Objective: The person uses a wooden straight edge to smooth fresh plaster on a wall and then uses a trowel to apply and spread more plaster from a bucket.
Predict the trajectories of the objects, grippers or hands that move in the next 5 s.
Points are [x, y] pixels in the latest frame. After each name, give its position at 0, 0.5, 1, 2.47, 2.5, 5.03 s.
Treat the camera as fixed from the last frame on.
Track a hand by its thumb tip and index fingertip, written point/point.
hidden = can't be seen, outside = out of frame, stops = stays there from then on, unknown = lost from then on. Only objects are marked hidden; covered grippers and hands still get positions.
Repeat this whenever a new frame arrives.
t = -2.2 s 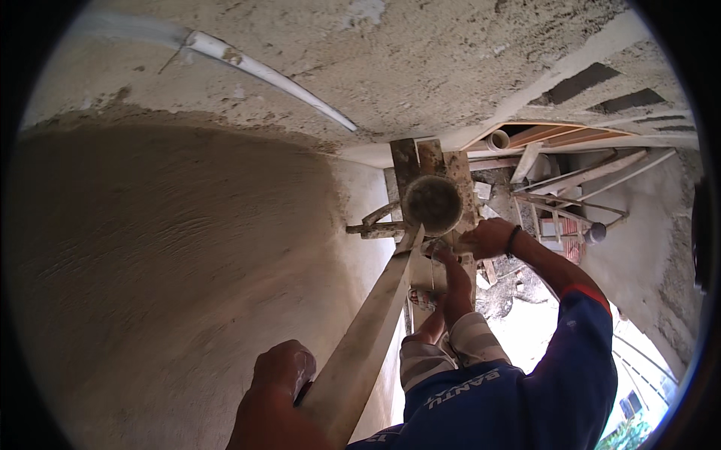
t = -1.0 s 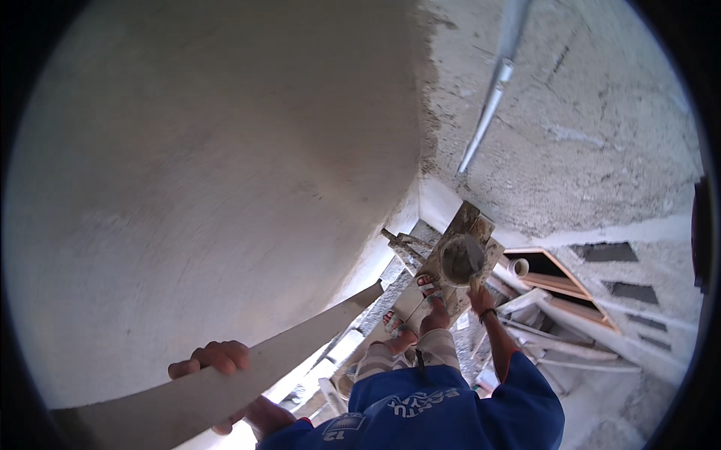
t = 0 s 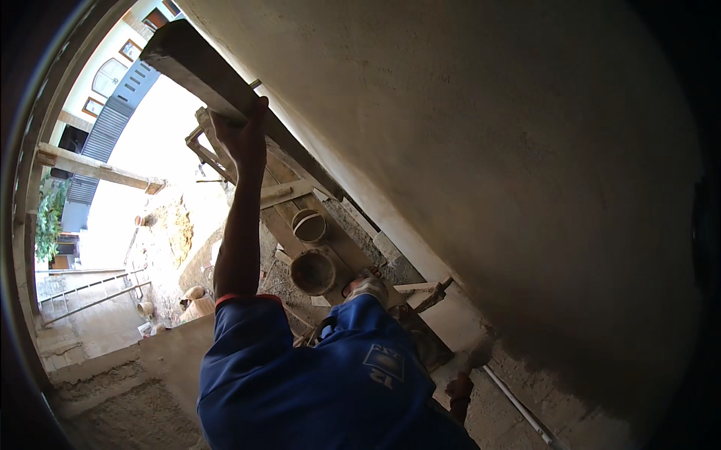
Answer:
long wooden straight edge: [261, 119] [248, 129] [281, 128] [298, 139] stops
pointed steel trowel with wooden handle: [475, 360] [448, 367] [453, 359] [397, 396] [398, 392] [424, 383]
left hand: [262, 102]/[234, 96] [254, 116]/[236, 109] [290, 110]/[273, 100] [393, 251]/[396, 236] [395, 252]/[398, 237] [338, 294]/[341, 286]
right hand: [460, 372]/[456, 376] [445, 375]/[438, 381] [434, 376]/[429, 384] [391, 391]/[379, 392] [392, 391]/[381, 392] [419, 389]/[412, 396]

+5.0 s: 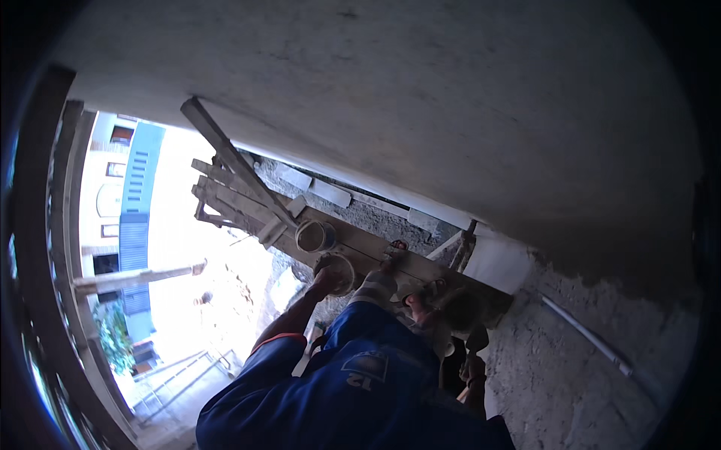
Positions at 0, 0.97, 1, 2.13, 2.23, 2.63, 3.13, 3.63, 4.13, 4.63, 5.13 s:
pointed steel trowel with wooden handle: [475, 343] [478, 310] [479, 310] [455, 294] [465, 308] [457, 332] [448, 358] [440, 380] [431, 374] [429, 380] [428, 381]
small white water pail: [314, 236] [313, 232] [316, 233] [445, 273] [460, 287] [483, 319] [477, 327] [457, 349] [451, 342] [445, 347] [442, 348]
left hand: [342, 282]/[344, 274] [318, 232]/[315, 229] [318, 232]/[317, 231] [443, 291]/[449, 277] [461, 307]/[465, 296] [478, 342]/[490, 337] [466, 364]/[476, 355] [445, 371]/[460, 368] [446, 366]/[457, 364] [440, 371]/[450, 367] [439, 374]/[450, 370]
right hand: [472, 351]/[467, 362] [482, 326]/[480, 333] [479, 325]/[479, 331] [448, 296]/[451, 304] [461, 308]/[462, 317] [463, 321]/[474, 326] [449, 340]/[450, 339] [441, 357]/[438, 359] [431, 352]/[429, 354] [430, 356]/[425, 361] [429, 358]/[426, 363]

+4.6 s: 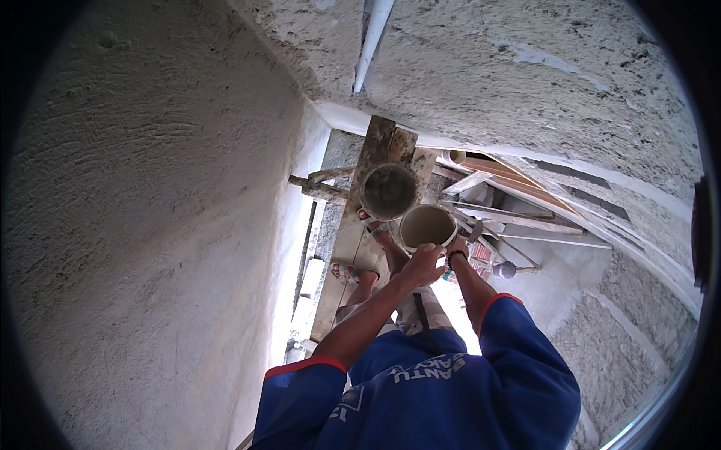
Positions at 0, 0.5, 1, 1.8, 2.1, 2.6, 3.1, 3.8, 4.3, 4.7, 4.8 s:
pointed steel trowel with wooden handle: [474, 234] [476, 233] [475, 229] [420, 206] [431, 209] [401, 188] [407, 171] [395, 195] [402, 192] [396, 185] [396, 187]
small white water pail: [428, 229] [431, 230] [430, 226] [352, 255] [314, 295] [317, 336] [333, 333] hidden hidden hidden hidden
left hand: [445, 269]/[443, 251] [449, 270]/[448, 249] [451, 267]/[449, 246] [379, 282]/[373, 282] [322, 309]/[320, 308] [312, 344]/[312, 345] [329, 356]/[330, 357] [326, 224]/[321, 215] [379, 203]/[370, 194] [372, 187]/[368, 177] [372, 187]/[368, 177]
right hand: [443, 239]/[451, 239] [447, 237]/[455, 236] [449, 231]/[457, 229] [439, 228]/[436, 209] [440, 222]/[432, 211] [417, 195]/[419, 186] [414, 180]/[414, 168] [414, 202]/[411, 194] [415, 198]/[414, 192] [408, 194]/[405, 185] [409, 197]/[406, 187]

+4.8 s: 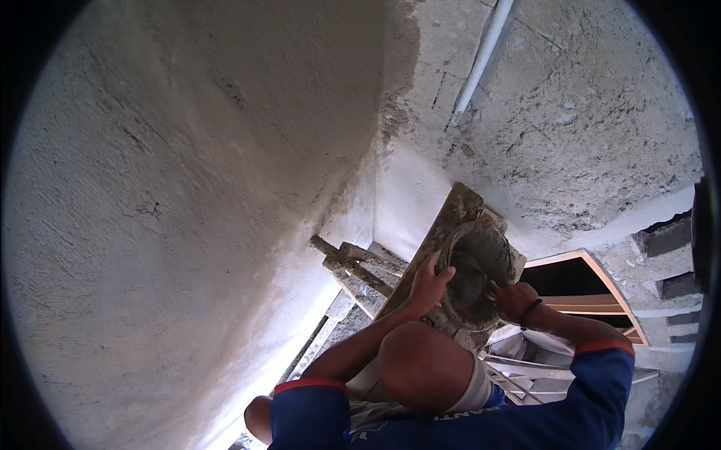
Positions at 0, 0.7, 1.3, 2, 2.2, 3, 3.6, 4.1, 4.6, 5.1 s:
pointed steel trowel with wooden handle: [482, 283] [488, 274] [485, 281] [479, 282] [478, 261] [481, 279] [467, 300] [477, 286] [485, 273] [481, 277]
left hand: [452, 269]/[445, 255] [446, 268]/[436, 256] [445, 265]/[436, 257] [437, 265]/[426, 254] [444, 265]/[432, 256] [439, 269]/[434, 269] [442, 269]/[435, 269] [445, 268]/[433, 258] [442, 268]/[436, 266] [441, 270]/[437, 270]
right hand: [502, 301]/[496, 286] [502, 285]/[502, 278] [499, 294]/[496, 287] [486, 304]/[486, 295] [508, 274]/[505, 268] [496, 302]/[493, 297] [494, 309]/[487, 302] [493, 302]/[490, 295] [500, 289]/[500, 283] [502, 285]/[500, 283]

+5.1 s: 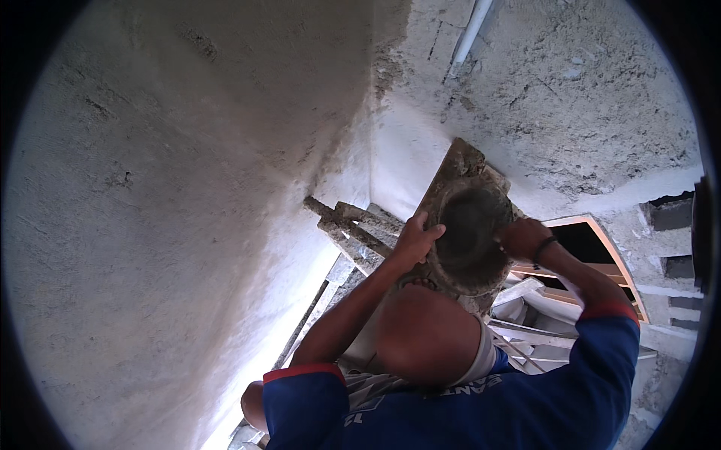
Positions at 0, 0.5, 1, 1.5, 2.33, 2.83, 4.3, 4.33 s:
pointed steel trowel with wooden handle: [487, 236] [480, 255] [482, 255] [489, 242] [476, 255] [471, 264] [485, 199] [486, 202]
dark mortar bucket with wire handle: [473, 234] [475, 234] [473, 240] [475, 234] [470, 239] [470, 237] [459, 212] [460, 211]
left hand: [445, 227]/[440, 227] [445, 227]/[441, 226] [442, 226]/[438, 224] [444, 227]/[439, 227] [439, 231]/[427, 223] [440, 225]/[434, 213] [425, 209]/[425, 195] [425, 207]/[425, 193]
right hand: [509, 245]/[507, 243] [510, 270]/[507, 266] [505, 275]/[500, 266] [506, 258]/[506, 253] [492, 270]/[492, 262] [491, 276]/[488, 270] [518, 231]/[514, 228] [522, 230]/[519, 227]

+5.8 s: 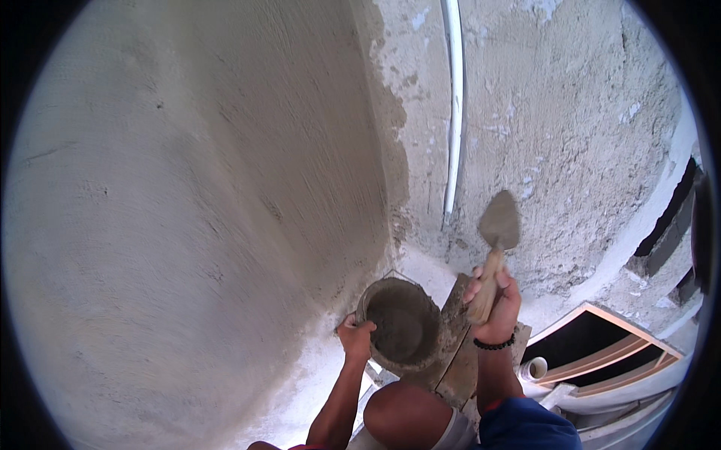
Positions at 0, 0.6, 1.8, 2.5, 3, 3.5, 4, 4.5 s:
pointed steel trowel with wooden handle: [499, 231] [517, 117] [427, 349] [420, 331] [511, 245] [553, 205] [436, 307] [431, 346]
dark mortar bucket with wire handle: [399, 322] [398, 325] [413, 329] [405, 327] [397, 328] [393, 332] [394, 336] [409, 333]
left hand: [370, 325]/[367, 318] [369, 326]/[366, 322] [383, 332]/[384, 323] [375, 331]/[372, 319] [366, 331]/[361, 326] [364, 336]/[359, 329] [367, 340]/[364, 333] [383, 337]/[382, 324]
right hand: [502, 274]/[493, 261] [464, 130]/[492, 112] [450, 356]/[445, 357] [452, 352]/[442, 355] [504, 278]/[492, 275] [478, 223]/[501, 213] [458, 340]/[459, 324] [449, 357]/[447, 352]

